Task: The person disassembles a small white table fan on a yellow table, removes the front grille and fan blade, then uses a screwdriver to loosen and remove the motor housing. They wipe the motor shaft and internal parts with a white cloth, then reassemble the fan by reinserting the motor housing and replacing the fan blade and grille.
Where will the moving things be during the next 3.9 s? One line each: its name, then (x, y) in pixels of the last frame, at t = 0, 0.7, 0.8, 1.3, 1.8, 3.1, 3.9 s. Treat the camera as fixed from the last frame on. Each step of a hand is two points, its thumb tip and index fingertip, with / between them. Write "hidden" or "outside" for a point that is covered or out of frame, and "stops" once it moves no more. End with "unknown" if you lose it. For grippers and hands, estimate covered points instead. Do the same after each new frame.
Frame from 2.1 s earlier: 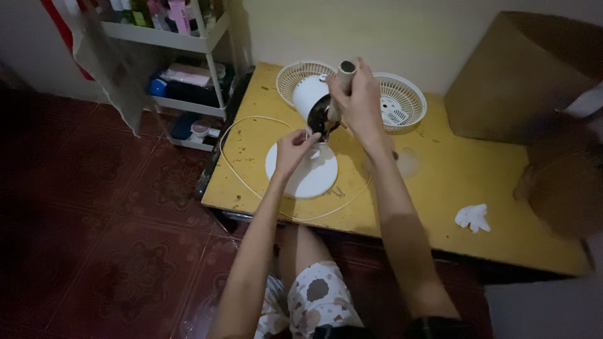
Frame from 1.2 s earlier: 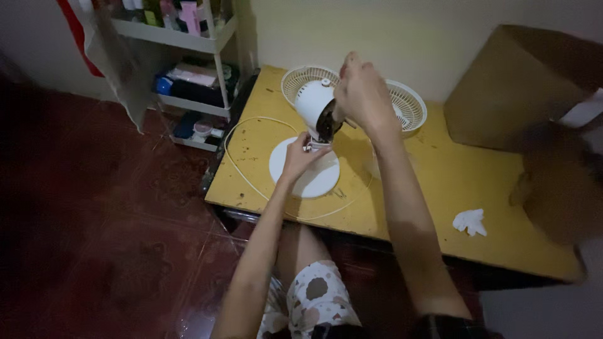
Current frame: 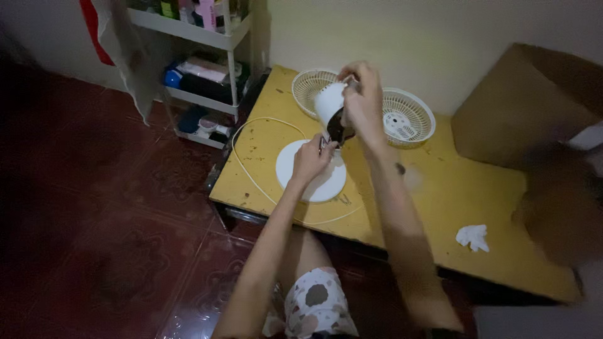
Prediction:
white-handled screwdriver: (347, 111) (342, 114) (351, 118) (359, 120) (367, 116) (359, 114) (361, 114)
right hand: (346, 81)/(343, 77) (329, 106)/(331, 103) (344, 95)/(350, 80) (383, 72)/(378, 77) (388, 93)/(384, 99) (384, 65)/(382, 79) (383, 64)/(380, 78)

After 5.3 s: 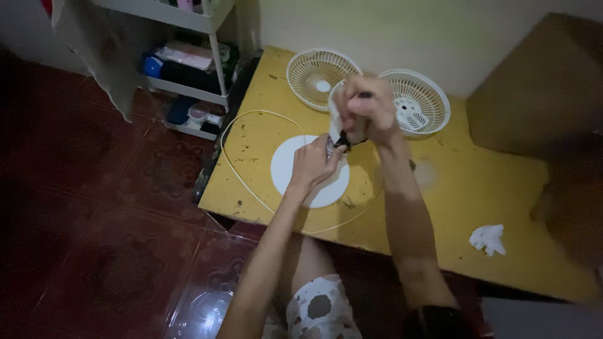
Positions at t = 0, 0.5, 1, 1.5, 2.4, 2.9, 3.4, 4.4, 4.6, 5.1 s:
white-handled screwdriver: (357, 124) (395, 126) (391, 117) (385, 118) (389, 118) (383, 120) (386, 118) (376, 119) (387, 118) (387, 118)
white fan motor housing: (344, 111) (358, 107) (353, 107) (352, 107) (357, 107) (354, 106) (354, 110) (351, 106) (354, 109) (357, 108)
left hand: (345, 147)/(330, 143) (352, 150)/(326, 106) (353, 134)/(330, 101) (354, 135)/(332, 101) stops
right hand: (354, 97)/(354, 104) (436, 79)/(432, 82) (433, 84)/(427, 77) (448, 92)/(405, 91) (436, 85)/(414, 84) (435, 71)/(409, 91) (435, 81)/(426, 75) (421, 83)/(391, 79) (431, 81)/(407, 71) (441, 88)/(418, 81)

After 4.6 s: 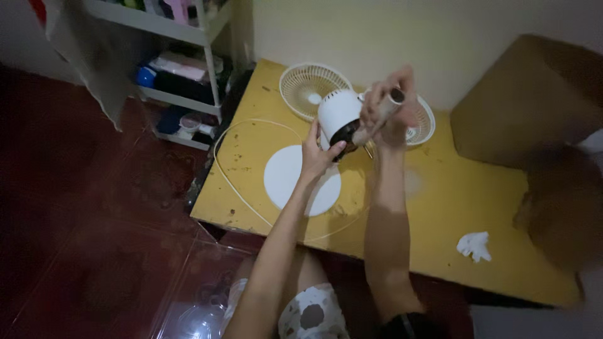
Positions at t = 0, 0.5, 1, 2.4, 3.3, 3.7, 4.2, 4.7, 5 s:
white-handled screwdriver: (370, 125) (370, 124) (371, 121) (373, 128) (391, 178) (347, 193) (347, 202) stops
right hand: (409, 92)/(388, 84) (418, 99)/(398, 93) (404, 99)/(410, 85) (386, 104)/(404, 96) (399, 158)/(414, 140) (338, 176)/(347, 158) (339, 159)/(346, 151) stops

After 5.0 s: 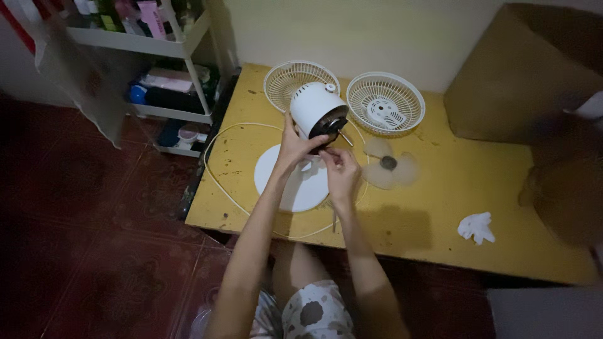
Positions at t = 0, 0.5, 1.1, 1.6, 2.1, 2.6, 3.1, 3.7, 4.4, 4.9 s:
white fan motor housing: (318, 112) (324, 110) (332, 110) (337, 106) (356, 98) (351, 101) (331, 108) (324, 110) stops
left hand: (326, 139)/(299, 105) (318, 129)/(306, 99) (317, 161)/(314, 129) (320, 157)/(313, 125) (333, 150)/(322, 117) (331, 153)/(321, 120) (321, 157)/(306, 118) (328, 136)/(301, 91) (333, 136)/(303, 94) (334, 135)/(297, 91)
right hand: (324, 153)/(328, 149) (319, 155)/(360, 127) (320, 135)/(361, 101) (328, 129)/(364, 96) (354, 120)/(380, 96) (345, 120)/(376, 94) (341, 147)/(369, 116) (324, 152)/(330, 150) (326, 151)/(333, 150) (338, 154)/(334, 149)

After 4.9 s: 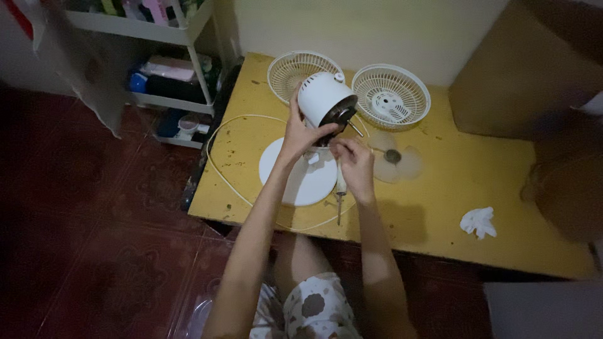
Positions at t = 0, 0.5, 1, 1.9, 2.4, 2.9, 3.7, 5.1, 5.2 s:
white fan motor housing: (327, 103) (325, 103) (328, 102) (326, 105) (326, 107) (328, 102) (308, 77) (319, 104) (321, 105)
white fan stand with round base: (298, 170) (298, 170) (298, 170) (298, 165) (298, 165) (297, 165) (288, 166) (281, 168) (281, 168)
left hand: (336, 128)/(298, 83) (334, 127)/(297, 83) (330, 125)/(307, 90) (307, 135)/(310, 122) (307, 141)/(312, 127) (309, 122)/(310, 108) (282, 95)/(295, 90) (292, 116)/(300, 108) (293, 117)/(302, 107)
right hand: (340, 147)/(335, 142) (341, 153)/(343, 144) (332, 149)/(340, 144) (335, 143)/(344, 116) (336, 142)/(343, 119) (336, 140)/(354, 114) (316, 116)/(321, 95) (316, 144)/(326, 131) (317, 146)/(329, 134)

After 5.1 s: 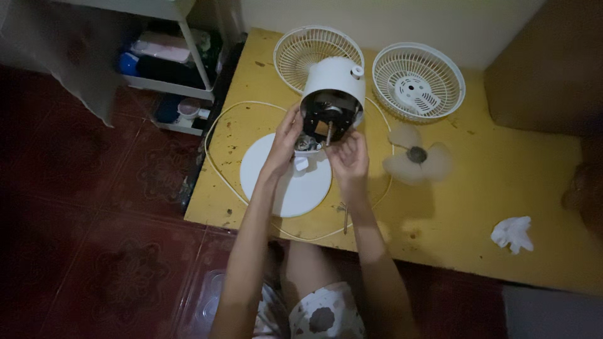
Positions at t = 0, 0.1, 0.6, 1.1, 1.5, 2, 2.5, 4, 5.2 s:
white fan motor housing: (333, 99) (336, 100) (349, 108) (357, 108) (363, 118) (366, 111) (370, 115) (364, 108) (359, 110)
left hand: (300, 114)/(310, 102) (301, 114)/(312, 102) (309, 105)/(321, 107) (314, 162)/(313, 131) (313, 173)/(302, 140) (319, 160)/(315, 130) (323, 133)/(324, 130) (318, 125)/(324, 117) (300, 170)/(297, 147)
right hand: (328, 147)/(340, 132) (328, 150)/(344, 136) (333, 152)/(377, 120) (343, 149)/(386, 115) (345, 159)/(388, 125) (351, 145)/(389, 115) (354, 151)/(395, 125) (361, 142)/(375, 115) (320, 165)/(329, 154)

